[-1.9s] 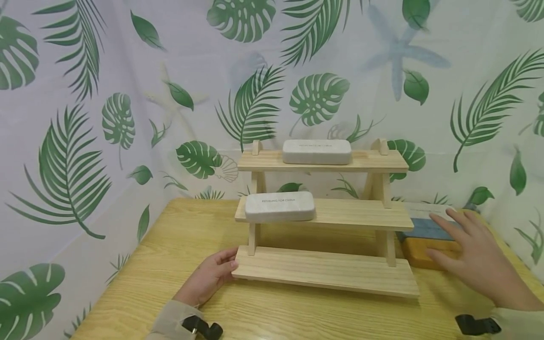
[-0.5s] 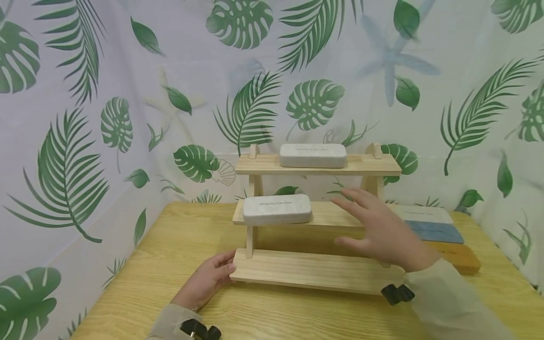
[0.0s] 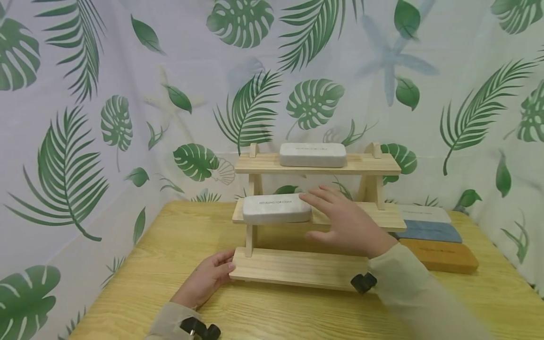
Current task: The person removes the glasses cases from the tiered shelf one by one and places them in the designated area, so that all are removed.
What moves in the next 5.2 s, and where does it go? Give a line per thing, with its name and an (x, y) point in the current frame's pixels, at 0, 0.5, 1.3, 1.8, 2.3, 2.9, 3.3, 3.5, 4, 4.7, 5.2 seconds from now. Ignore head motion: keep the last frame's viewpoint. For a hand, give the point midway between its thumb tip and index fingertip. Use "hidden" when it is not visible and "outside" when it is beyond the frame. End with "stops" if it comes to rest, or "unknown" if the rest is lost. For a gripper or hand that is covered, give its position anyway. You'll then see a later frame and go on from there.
white glasses case: (277, 208) (277, 208) (277, 209) (277, 209) (277, 209) (278, 213) (281, 217) (282, 218) (290, 223) (300, 228) (306, 231)
right hand: (308, 211) (291, 209) (281, 207) (282, 207) (282, 208) (284, 212) (286, 214) (287, 216) (294, 220) (303, 225) (309, 228)

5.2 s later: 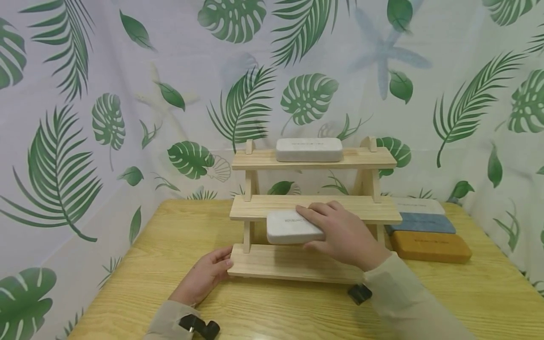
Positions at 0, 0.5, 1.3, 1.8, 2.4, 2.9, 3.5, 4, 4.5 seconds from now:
white glasses case: (303, 227) (317, 232) (352, 237) (383, 245) (421, 255) (443, 266) (434, 268) (435, 265) (436, 263)
right hand: (306, 223) (319, 228) (350, 235) (379, 241) (414, 248) (435, 257) (425, 261) (426, 258) (429, 257)

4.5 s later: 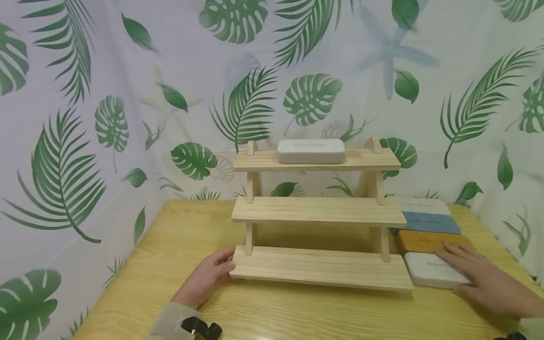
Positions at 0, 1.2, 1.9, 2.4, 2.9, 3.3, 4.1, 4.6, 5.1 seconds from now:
white glasses case: (442, 270) (464, 275) stops
right hand: (435, 261) (418, 231) (366, 184) (337, 157) (322, 151) (315, 148) (316, 157) (317, 160) (318, 162)

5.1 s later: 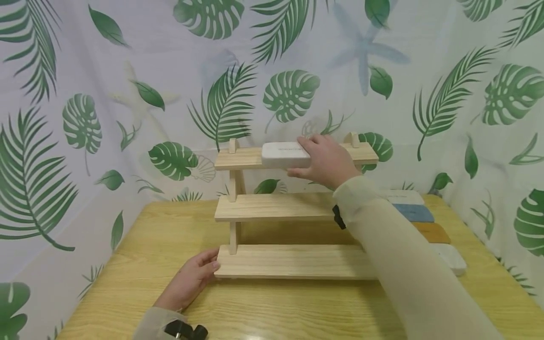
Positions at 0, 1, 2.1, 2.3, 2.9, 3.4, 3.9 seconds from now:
white glasses case: (295, 155) (299, 159) (345, 191) (357, 202) (392, 231) (422, 262) (437, 281)
right hand: (299, 158) (303, 162) (345, 189) (356, 199) (385, 228) (411, 257) (427, 273)

